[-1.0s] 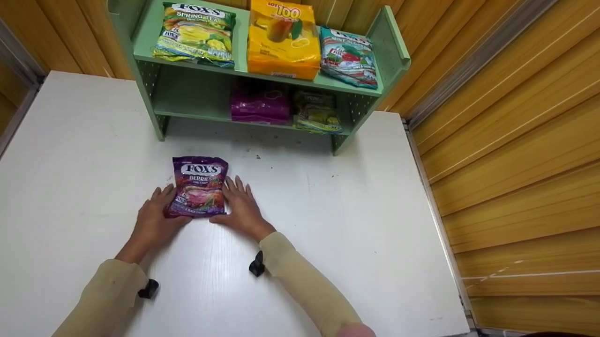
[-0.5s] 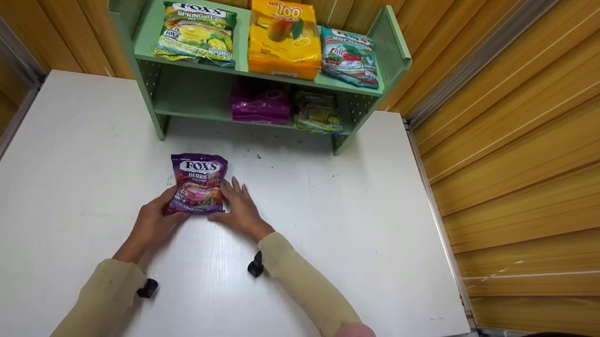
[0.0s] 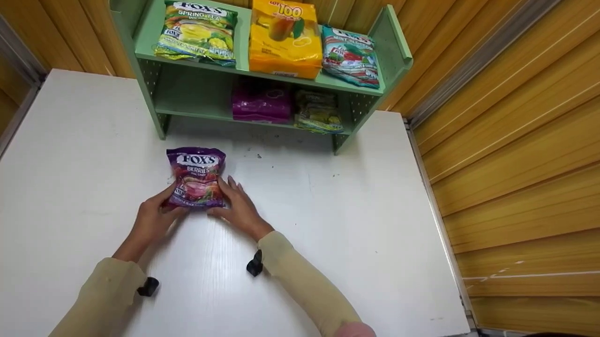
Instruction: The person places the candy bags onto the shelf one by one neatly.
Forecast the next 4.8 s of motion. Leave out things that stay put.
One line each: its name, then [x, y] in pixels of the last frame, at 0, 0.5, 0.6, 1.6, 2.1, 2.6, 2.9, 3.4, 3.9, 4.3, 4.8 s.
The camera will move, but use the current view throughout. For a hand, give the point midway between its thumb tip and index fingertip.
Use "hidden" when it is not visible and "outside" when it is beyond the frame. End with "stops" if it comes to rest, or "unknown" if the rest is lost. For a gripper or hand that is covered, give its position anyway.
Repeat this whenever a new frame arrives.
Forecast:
purple Fox's Berries candy bag: [196, 178] [196, 171] [196, 170] [196, 145] [200, 135] [198, 132] [199, 131] [198, 128] [198, 124] [196, 118] [195, 113]
left hand: [185, 197] [184, 192] [185, 190] [186, 165] [190, 154] [185, 141] [187, 142] [183, 139] [185, 144] [180, 141] [185, 139]
right hand: [217, 196] [217, 189] [217, 188] [220, 164] [224, 153] [221, 147] [222, 147] [226, 145] [227, 148] [227, 145] [224, 149]

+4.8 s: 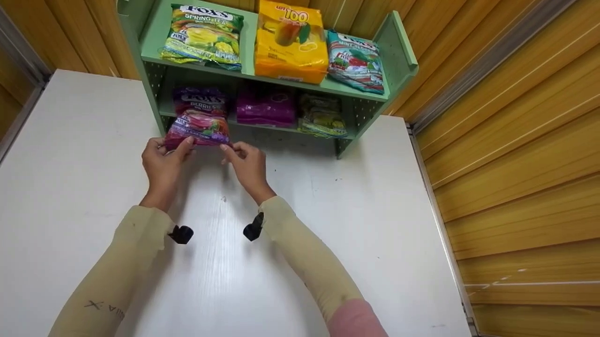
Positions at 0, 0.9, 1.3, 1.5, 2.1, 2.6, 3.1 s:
purple Fox's Berries candy bag: [200, 116] [198, 110] [200, 108] [200, 101] [201, 95] stops
left hand: [189, 142] [203, 135] [205, 130] [203, 125] [208, 116] [221, 114] [227, 126]

